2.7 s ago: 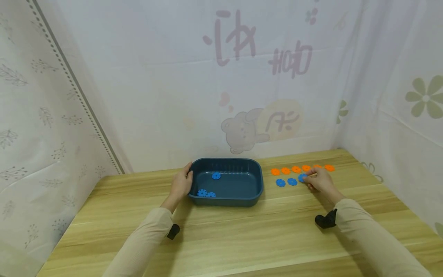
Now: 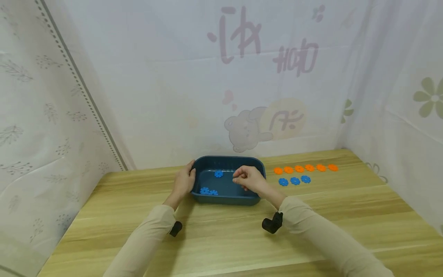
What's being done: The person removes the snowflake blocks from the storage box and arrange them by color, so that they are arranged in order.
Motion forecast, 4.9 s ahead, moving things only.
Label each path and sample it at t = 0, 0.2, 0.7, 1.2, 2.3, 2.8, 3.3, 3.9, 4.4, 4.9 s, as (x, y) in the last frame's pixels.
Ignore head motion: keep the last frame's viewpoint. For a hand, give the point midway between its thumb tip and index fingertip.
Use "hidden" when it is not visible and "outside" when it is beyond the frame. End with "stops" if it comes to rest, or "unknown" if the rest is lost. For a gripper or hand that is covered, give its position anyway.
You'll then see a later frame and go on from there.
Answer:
blue snowflake block: (213, 193) (213, 193) (213, 193) (212, 192) (212, 192) (216, 190) (220, 187) (236, 175) (273, 169) (310, 174)
right hand: (228, 180) (219, 185) (211, 193) (209, 193) (208, 194) (211, 192) (214, 188) (232, 175) (270, 169) (308, 173)

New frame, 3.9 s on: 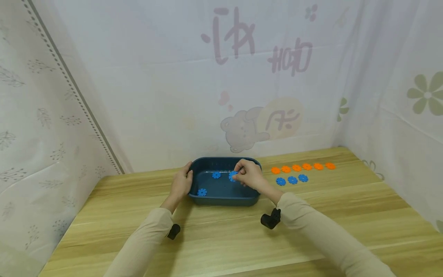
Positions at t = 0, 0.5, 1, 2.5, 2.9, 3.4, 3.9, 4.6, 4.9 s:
blue snowflake block: (233, 176) (270, 169) (307, 173) (314, 176) stops
right hand: (229, 176) (267, 169) (305, 172) (313, 178) (314, 178) (313, 176) (286, 166) (216, 177) (204, 186)

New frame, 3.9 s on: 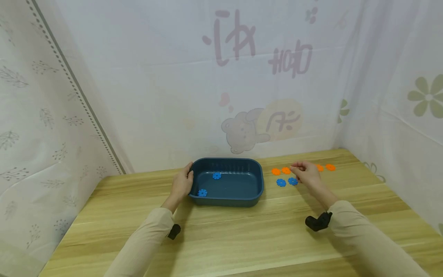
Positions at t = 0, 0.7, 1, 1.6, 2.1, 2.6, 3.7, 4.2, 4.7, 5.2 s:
blue snowflake block: (202, 192) (202, 192) (202, 192) (202, 192) (202, 192) (202, 192) (204, 184) (222, 174) (247, 164) (285, 164)
right hand: (287, 168) (216, 177) (204, 187) (199, 193) (197, 193) (198, 193) (201, 184) (219, 174) (246, 165) (285, 165)

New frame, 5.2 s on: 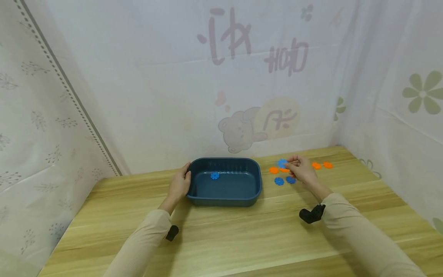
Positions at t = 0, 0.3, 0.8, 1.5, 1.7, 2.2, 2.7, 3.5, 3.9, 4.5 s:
blue snowflake block: (282, 163) (307, 166) (325, 174) stops
right hand: (282, 164) (306, 167) (324, 175) (324, 177) (324, 177) (324, 177) (323, 173) (267, 160) (235, 169) (214, 173)

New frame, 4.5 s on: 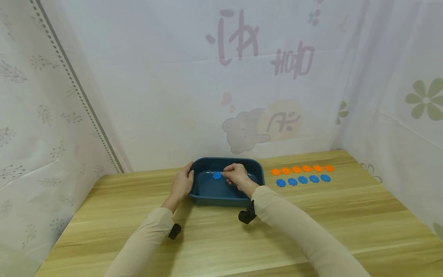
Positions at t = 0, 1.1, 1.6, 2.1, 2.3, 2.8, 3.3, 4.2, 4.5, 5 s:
blue snowflake block: (217, 175) (216, 175) (216, 176) (216, 176) (216, 176) (215, 176) (215, 175) (222, 171) (233, 167) (271, 159)
right hand: (217, 173) (213, 175) (213, 176) (213, 177) (213, 177) (212, 177) (212, 176) (219, 171) (231, 167) (270, 160)

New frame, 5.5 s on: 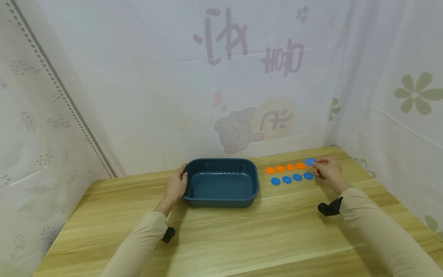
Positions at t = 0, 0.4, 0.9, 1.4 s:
blue snowflake block: (310, 162) (329, 171) stops
right hand: (309, 164) (328, 172) (330, 176) (330, 178)

